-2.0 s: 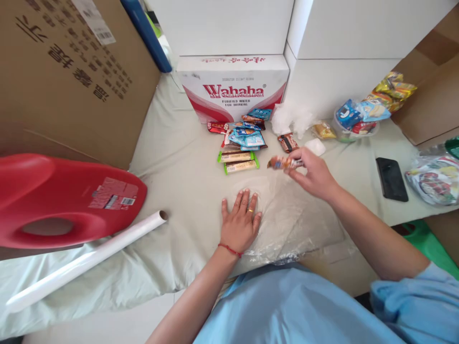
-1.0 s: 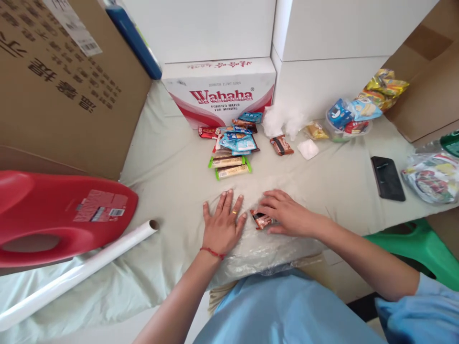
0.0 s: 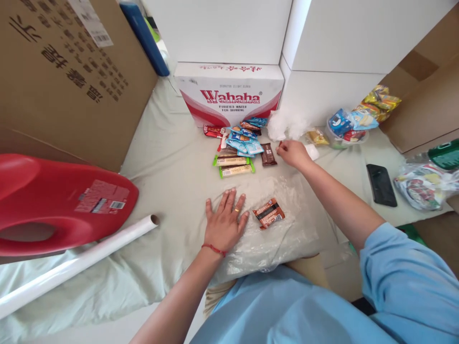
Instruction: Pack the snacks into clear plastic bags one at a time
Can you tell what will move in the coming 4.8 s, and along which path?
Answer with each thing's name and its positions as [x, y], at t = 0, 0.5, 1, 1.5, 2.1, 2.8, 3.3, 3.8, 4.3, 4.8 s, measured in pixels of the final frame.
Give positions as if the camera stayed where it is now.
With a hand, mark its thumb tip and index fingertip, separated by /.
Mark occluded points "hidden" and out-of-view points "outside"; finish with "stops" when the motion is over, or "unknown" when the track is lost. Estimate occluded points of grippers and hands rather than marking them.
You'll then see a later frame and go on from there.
brown and orange snack packet: [269, 213] [269, 213] [269, 213] [269, 213] [264, 220] [263, 220] [260, 219] [269, 222] stops
brown and orange snack packet: [250, 127] [250, 127] [252, 126] [267, 211] [263, 214] [262, 215] [259, 215] [269, 217] stops
clear plastic wrap sheet: [276, 229] [276, 229] [276, 229] [276, 229] [276, 229] [276, 229] [276, 229] [276, 229] [266, 234] [265, 220]
left hand: [246, 213]/[245, 196] [246, 213]/[245, 196] [246, 213]/[246, 196] [247, 213]/[246, 195] [247, 212]/[246, 195] [247, 212]/[246, 194] [248, 212]/[247, 194] [243, 211]/[243, 193] [228, 243]/[243, 239] [238, 244]/[241, 235]
right hand: [279, 150]/[280, 156] [261, 128]/[260, 126] [256, 124]/[257, 125] [282, 220]/[276, 215] [270, 223]/[263, 211] [267, 224]/[261, 208] [263, 224]/[257, 209] [273, 229]/[268, 208] [299, 256]/[289, 255] [290, 208]/[288, 211]

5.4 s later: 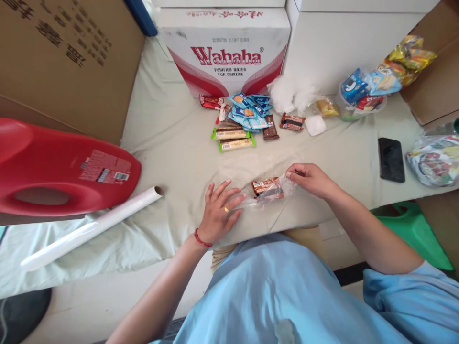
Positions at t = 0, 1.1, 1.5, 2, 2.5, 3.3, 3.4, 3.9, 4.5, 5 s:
brown and orange snack packet: [268, 190] [268, 190] [268, 190] [268, 190] [268, 190] [268, 190] [262, 189] [257, 190] [256, 187] [253, 185]
brown and orange snack packet: [268, 187] [268, 187] [268, 187] [268, 187] [268, 187] [268, 188] [262, 187] [257, 189] [256, 185] [253, 184]
clear plastic wrap sheet: [263, 191] [262, 181] [266, 178] [267, 180] [266, 179] [269, 186] [265, 187] [260, 185] [257, 186] [256, 182]
left hand: [238, 208]/[243, 201] [234, 183]/[233, 190] [234, 185]/[231, 170] [242, 178]/[220, 156] [232, 174]/[225, 164] [251, 184]/[264, 180] [245, 187]/[257, 182] [242, 185]/[222, 158] [219, 175]/[217, 168] [239, 185]/[234, 185]
right hand: [285, 175]/[287, 180] [282, 174]/[287, 181] [270, 157]/[270, 146] [259, 155]/[256, 149] [262, 155]/[260, 156] [263, 171]/[265, 174] [265, 185]/[265, 189] [267, 195]/[253, 183] [257, 198]/[243, 196] [261, 193]/[245, 189]

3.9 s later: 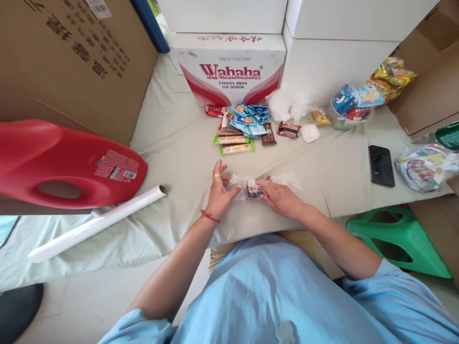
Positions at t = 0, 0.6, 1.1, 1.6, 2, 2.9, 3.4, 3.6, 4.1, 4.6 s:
brown and orange snack packet: [255, 190] [254, 187] [251, 185] [258, 179] [257, 178] [262, 182] [267, 190] [315, 154] [330, 127] [334, 127]
brown and orange snack packet: [255, 189] [254, 186] [251, 184] [258, 179] [257, 177] [262, 183] [267, 190] [315, 154] [330, 127] [334, 127]
clear plastic wrap sheet: [258, 186] [255, 187] [254, 183] [267, 181] [263, 177] [262, 182] [267, 189] [315, 154] [330, 128] [334, 127]
left hand: [241, 186]/[223, 160] [220, 175]/[218, 170] [238, 185]/[233, 185] [259, 195]/[262, 181] [262, 195]/[266, 182] [258, 212]/[262, 201] [274, 197]/[265, 189] [255, 194]/[250, 187] [207, 215]/[203, 201] [206, 214]/[202, 201]
right hand: [264, 196]/[252, 184] [255, 198]/[241, 197] [259, 193]/[244, 190] [280, 183]/[280, 174] [271, 170]/[270, 170] [268, 179]/[266, 173] [275, 195]/[271, 186] [320, 156]/[321, 156] [336, 129]/[336, 132] [349, 125]/[350, 126]

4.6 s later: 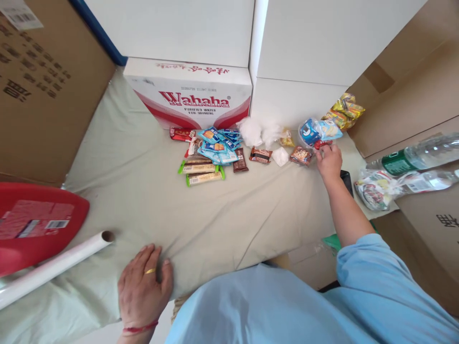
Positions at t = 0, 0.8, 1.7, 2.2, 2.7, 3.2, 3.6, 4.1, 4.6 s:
clear tub of snack packets: [318, 135] [342, 130] [343, 113] [329, 132] [325, 135] stops
clear plastic wrap sheet: [280, 157] [280, 157] [280, 157] [280, 157] [280, 157] [280, 157] [278, 157] [265, 225] [255, 238]
left hand: [168, 259]/[162, 245] [167, 259]/[162, 242] [169, 259]/[161, 239] [169, 259]/[161, 243] [166, 261]/[162, 248] [164, 265]/[162, 250] [165, 264]/[163, 251] [248, 248]/[243, 233] [250, 246]/[246, 245]
right hand: [316, 152]/[317, 151] [337, 145]/[339, 145] [339, 125]/[339, 126] [327, 149]/[329, 149] [289, 151]/[289, 152] [286, 163]/[284, 163] [280, 157]/[278, 158] [271, 236]/[268, 235] [263, 246]/[261, 246]

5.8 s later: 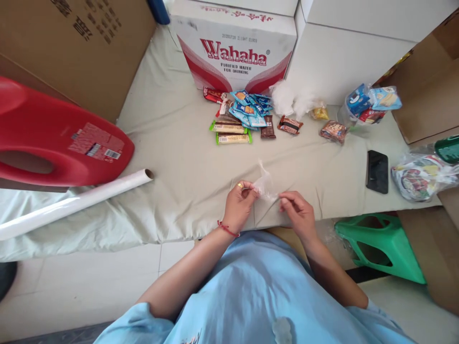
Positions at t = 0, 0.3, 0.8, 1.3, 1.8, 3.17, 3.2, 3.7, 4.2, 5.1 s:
clear plastic wrap sheet: [265, 185] [270, 200] [266, 200] [263, 191] [269, 195] [266, 197] [266, 196] [266, 192] [263, 194] [253, 192]
left hand: [260, 188]/[254, 190] [265, 196]/[260, 198] [262, 191]/[254, 190] [250, 182]/[243, 188] [263, 189]/[257, 176] [246, 179]/[240, 183] [245, 180]/[238, 182] [256, 189]/[256, 196] [242, 181]/[246, 190] [211, 168]/[216, 179]
right hand: [286, 199]/[280, 195] [274, 190]/[277, 183] [273, 196]/[273, 188] [281, 192]/[283, 188] [282, 196]/[280, 196] [287, 189]/[283, 186] [287, 188]/[283, 186] [284, 190]/[280, 186] [274, 199]/[269, 199] [280, 203]/[268, 196]

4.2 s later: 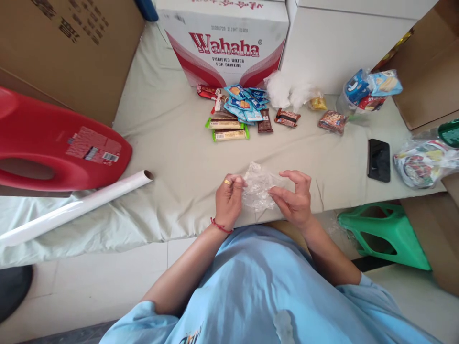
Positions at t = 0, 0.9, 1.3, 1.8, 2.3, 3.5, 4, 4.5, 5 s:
clear plastic wrap sheet: [262, 188] [251, 187] [252, 185] [245, 167] [269, 170] [254, 171] [251, 176] [254, 175] [248, 179]
left hand: [241, 176]/[245, 186] [208, 165]/[214, 176] [206, 162]/[212, 172] [212, 159]/[202, 148] [237, 182]/[243, 184] [215, 144]/[219, 152] [210, 147]/[200, 146] [234, 186]/[246, 177] [195, 210]/[209, 201]
right hand: [273, 193]/[268, 193] [279, 197]/[268, 190] [283, 176]/[280, 178] [283, 167]/[285, 174] [296, 164]/[296, 169] [284, 165]/[287, 172] [280, 166]/[282, 174] stops

